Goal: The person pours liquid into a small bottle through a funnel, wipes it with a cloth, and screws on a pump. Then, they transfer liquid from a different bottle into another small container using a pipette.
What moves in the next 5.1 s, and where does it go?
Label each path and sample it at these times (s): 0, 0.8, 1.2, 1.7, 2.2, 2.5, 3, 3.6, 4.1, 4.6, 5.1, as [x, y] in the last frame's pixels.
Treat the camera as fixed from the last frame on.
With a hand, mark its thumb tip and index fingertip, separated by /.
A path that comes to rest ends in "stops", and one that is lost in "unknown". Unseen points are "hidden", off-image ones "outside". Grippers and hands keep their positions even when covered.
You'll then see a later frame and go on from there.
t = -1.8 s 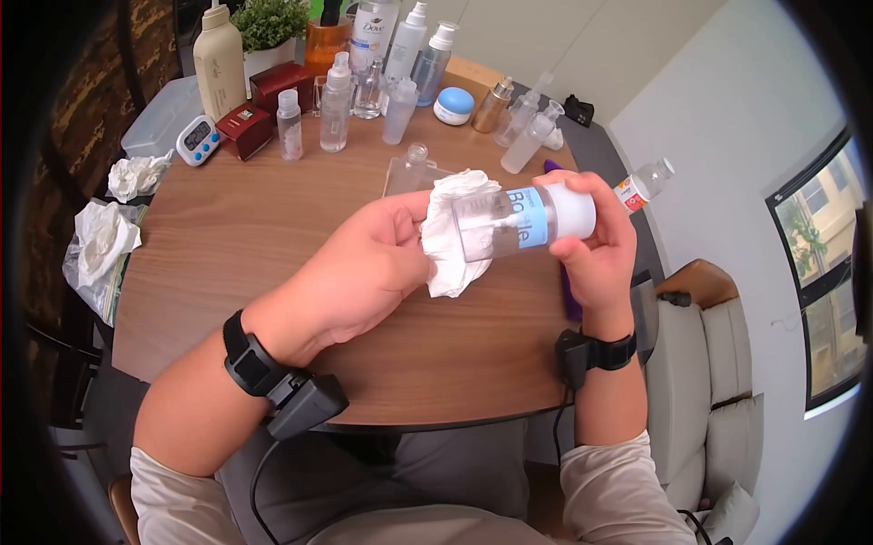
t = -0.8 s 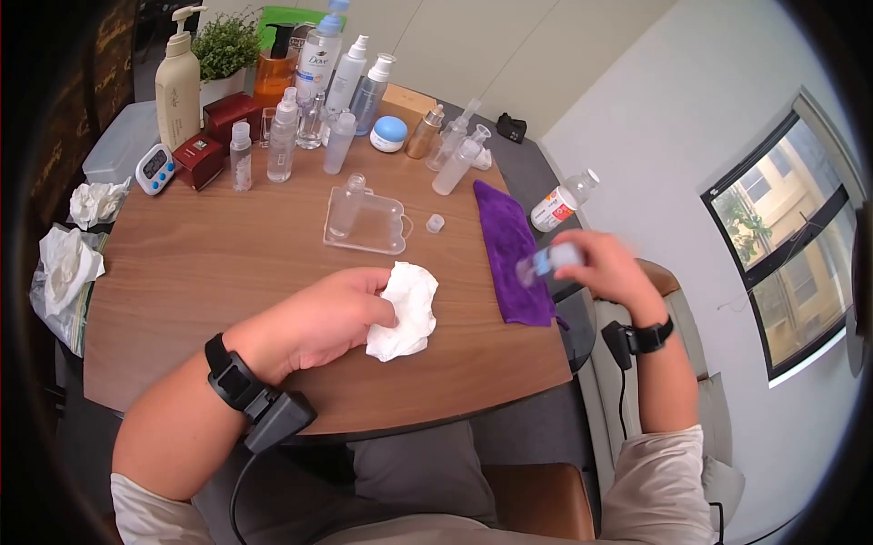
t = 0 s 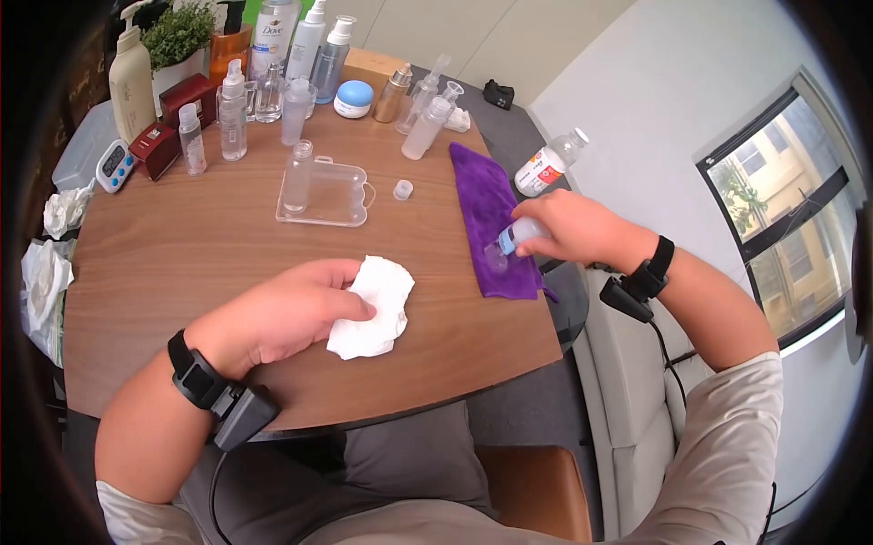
clear bottle with blue label and white cap: [513, 240] [527, 264] [531, 266] [508, 178] [491, 155] [526, 244] [504, 251] [412, 243] [426, 258] [390, 281] [453, 223]
white tissue: [375, 308] [377, 309] [374, 311] [377, 311] [379, 309] [376, 307] [367, 283] [361, 193] [385, 212] [351, 297] [358, 263]
left hand: [373, 313]/[402, 293] [378, 319]/[403, 290] [376, 313]/[404, 287] [378, 314]/[406, 291] [379, 314]/[408, 288] [377, 308]/[404, 281] [363, 289]/[393, 252] [347, 261]/[374, 196] [374, 312]/[397, 217] [313, 194]/[391, 228] [317, 197]/[381, 220]
right hand: [522, 253]/[521, 222] [547, 277]/[529, 247] [549, 275]/[532, 253] [524, 182]/[517, 157] [505, 170]/[496, 141] [545, 248]/[527, 219] [529, 277]/[511, 240] [397, 274]/[417, 219] [443, 246]/[412, 235] [401, 317]/[396, 275] [471, 252]/[459, 216]

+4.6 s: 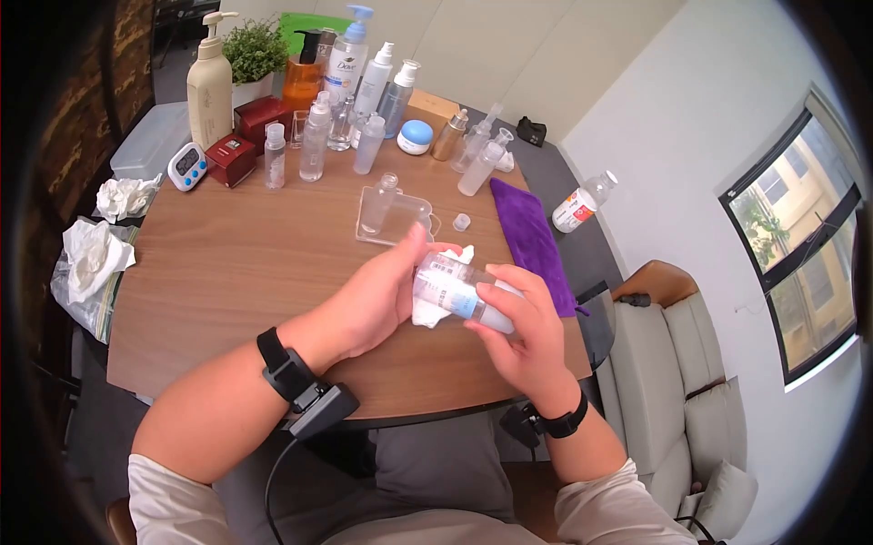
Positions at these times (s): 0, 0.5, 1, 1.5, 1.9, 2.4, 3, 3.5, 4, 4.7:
clear bottle with blue label and white cap: [461, 294] [510, 251] [539, 158] [523, 162] [541, 155] [514, 178] [424, 151] stops
white tissue: [434, 302] [438, 277] [440, 294] [438, 297] [439, 299] [438, 299] [438, 300] [440, 294] stops
left hand: [414, 218]/[466, 251] [411, 221]/[455, 245] [428, 317]/[449, 268] [428, 319]/[447, 277] [428, 322]/[450, 279] [428, 319]/[450, 276] [429, 316]/[451, 279] [432, 308]/[444, 274] [430, 303]/[439, 275] [432, 300]/[440, 276]
right hand: [471, 322]/[477, 285] [525, 274]/[520, 245] [540, 151]/[553, 137] [524, 157]/[536, 146] [547, 150]/[558, 138] [526, 168]/[531, 154] [473, 92]/[478, 79] [525, 164]/[512, 152] [519, 160]/[508, 149] [511, 156]/[496, 147]

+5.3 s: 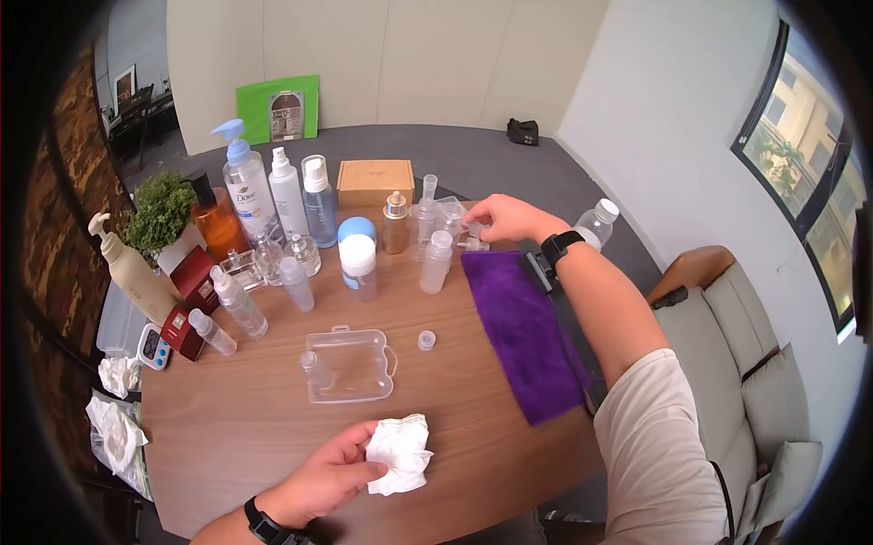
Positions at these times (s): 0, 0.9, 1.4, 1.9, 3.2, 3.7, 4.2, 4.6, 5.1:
white tissue: [400, 454] [399, 454] [400, 456] hidden [400, 455] [400, 455] [399, 455] [399, 456] [384, 442]
right hand: [486, 233]/[466, 222] [471, 221]/[462, 214] [474, 223]/[454, 210] [447, 225]/[445, 215] [445, 228]/[446, 215] [450, 227]/[445, 210] [460, 238]/[453, 208] [483, 236]/[468, 203] [520, 244]/[523, 219]

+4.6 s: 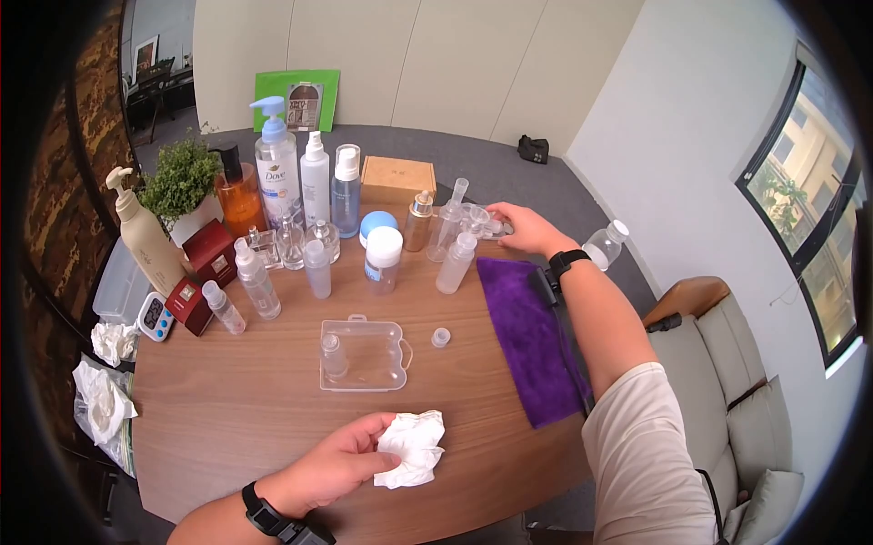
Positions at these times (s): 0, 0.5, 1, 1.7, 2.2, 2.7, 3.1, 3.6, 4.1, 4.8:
white tissue: [411, 448] [402, 426] [418, 426] [419, 391] [401, 392] [400, 414] [412, 417] [410, 406] [420, 429] [396, 428]
left hand: [403, 459]/[417, 423] [397, 446]/[407, 404] [402, 444]/[421, 420] [395, 437]/[401, 406] [391, 433]/[399, 401] [370, 412]/[398, 409] [382, 423]/[400, 408] [380, 430]/[392, 396] [392, 445]/[391, 401] [383, 428]/[389, 426]
right hand: [499, 245]/[488, 211] [547, 252]/[551, 229] [430, 419]/[425, 411] [446, 394]/[427, 388] [429, 422]/[433, 415] [422, 462]/[423, 459] [426, 452]/[416, 393] [416, 437]/[410, 408] [420, 436]/[417, 398] [422, 434]/[413, 420]

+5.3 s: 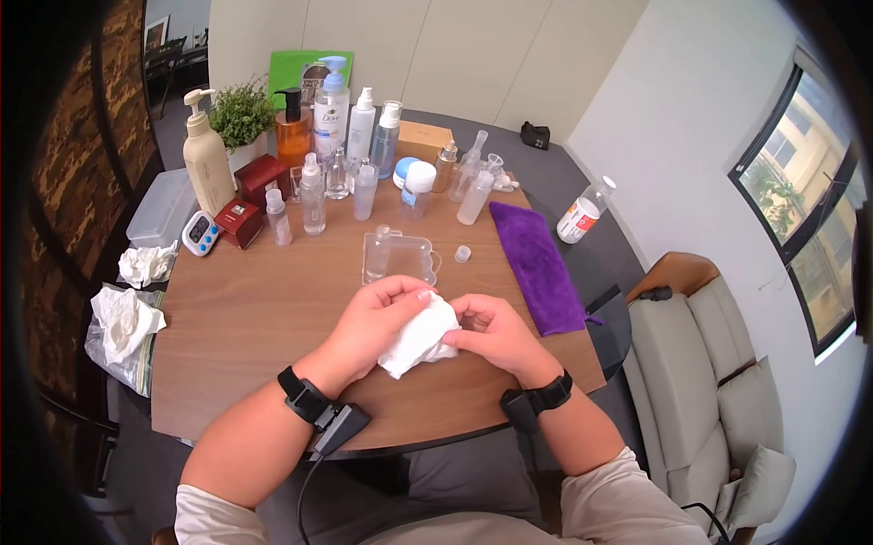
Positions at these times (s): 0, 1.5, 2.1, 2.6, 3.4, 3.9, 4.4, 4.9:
white tissue: [421, 337] [518, 213] stops
small clear cylindrical bottle: [378, 253] [378, 253] [378, 253] [379, 253] [394, 254] [396, 261] stops
small translucent bottle cap: [462, 253] [462, 253] [462, 253] [464, 255] [427, 237] [415, 245] [414, 249] [416, 253]
left hand: [426, 295]/[436, 296] [428, 311]/[429, 328] [352, 235]/[348, 229] [386, 261]/[366, 239] [397, 268]/[383, 238] [401, 272]/[399, 243] stops
right hand: [445, 339]/[437, 315] [528, 261]/[523, 274] [468, 228]/[467, 224] [465, 255]/[459, 245] [432, 250]/[426, 226] [422, 254]/[413, 226] [414, 265]/[414, 219] [418, 264]/[420, 240]

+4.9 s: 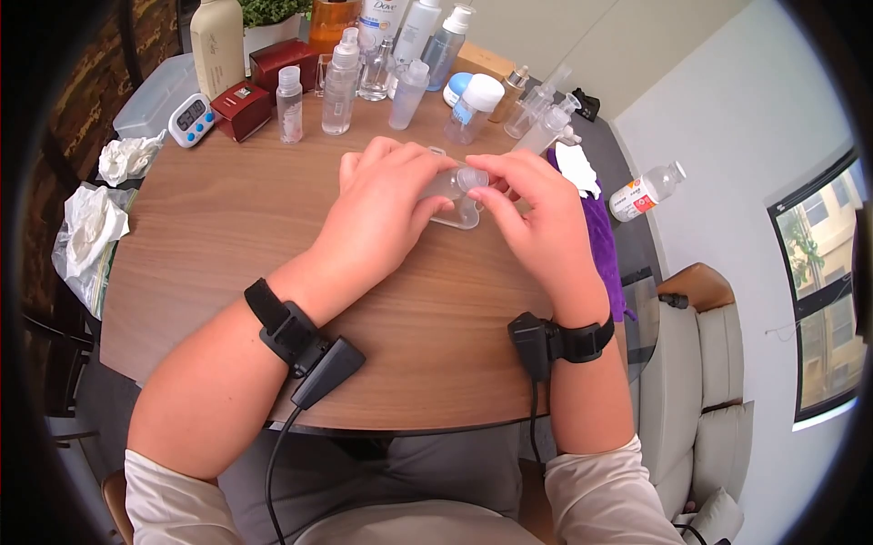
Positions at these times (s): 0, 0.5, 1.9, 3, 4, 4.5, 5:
small clear cylindrical bottle: [441, 189] [439, 186] [461, 172] [610, 252] [634, 292] [679, 292] [629, 288]
small translucent bottle cap: [471, 178] [474, 175] [487, 171] [638, 240] [649, 272] [700, 294] [653, 291]
left hand: [436, 202]/[448, 167] [441, 202]/[449, 166] [404, 155]/[402, 124] [407, 172]/[411, 136] [593, 335]/[588, 312] [604, 295]/[595, 288] [609, 297]/[610, 287]
right hand: [471, 194]/[481, 162] [464, 183]/[481, 172] [485, 183]/[491, 165] [641, 242]/[643, 235] [647, 284]/[648, 272] [698, 295]/[699, 290] [654, 297]/[656, 286]

